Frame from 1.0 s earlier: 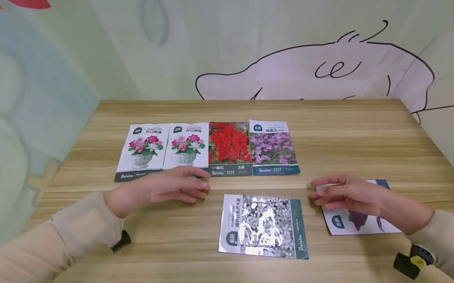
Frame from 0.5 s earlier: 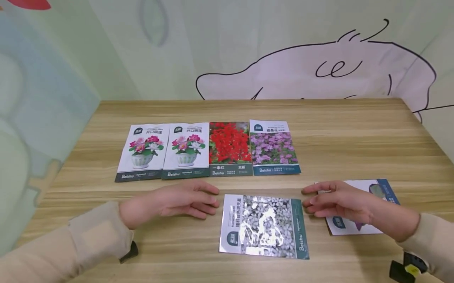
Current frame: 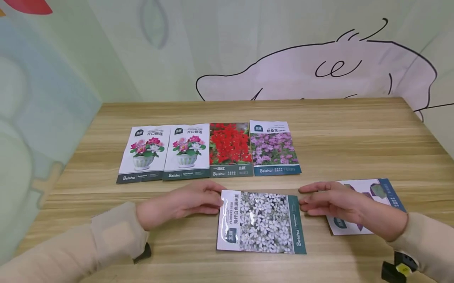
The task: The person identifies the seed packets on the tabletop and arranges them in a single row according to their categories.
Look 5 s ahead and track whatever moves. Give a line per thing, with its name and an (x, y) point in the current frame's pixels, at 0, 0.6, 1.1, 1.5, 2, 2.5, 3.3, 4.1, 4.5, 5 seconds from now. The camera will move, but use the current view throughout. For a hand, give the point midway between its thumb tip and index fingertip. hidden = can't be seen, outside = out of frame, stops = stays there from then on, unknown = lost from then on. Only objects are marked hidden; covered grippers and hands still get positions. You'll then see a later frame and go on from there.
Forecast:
white flower seed packet: (261, 222) (258, 214) (256, 208) (255, 207) (261, 209) (271, 171) (281, 137) (311, 125) (316, 130) (318, 136)
left hand: (217, 196) (220, 188) (222, 175) (230, 165) (238, 165) (234, 157) (250, 149) (281, 138) (287, 142) (289, 141)
right hand: (289, 193) (286, 192) (286, 194) (281, 206) (276, 206) (277, 181) (292, 146) unknown

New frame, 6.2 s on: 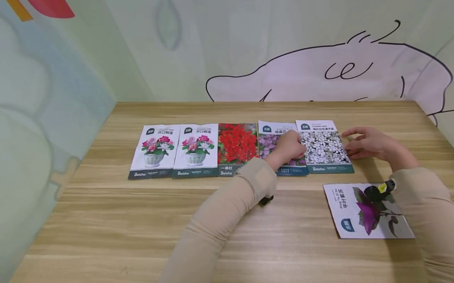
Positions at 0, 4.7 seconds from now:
white flower seed packet: (324, 146) (305, 125)
purple leaf seed packet: (370, 210) (335, 161)
left hand: (288, 148) (302, 148)
right hand: (333, 141) (345, 151)

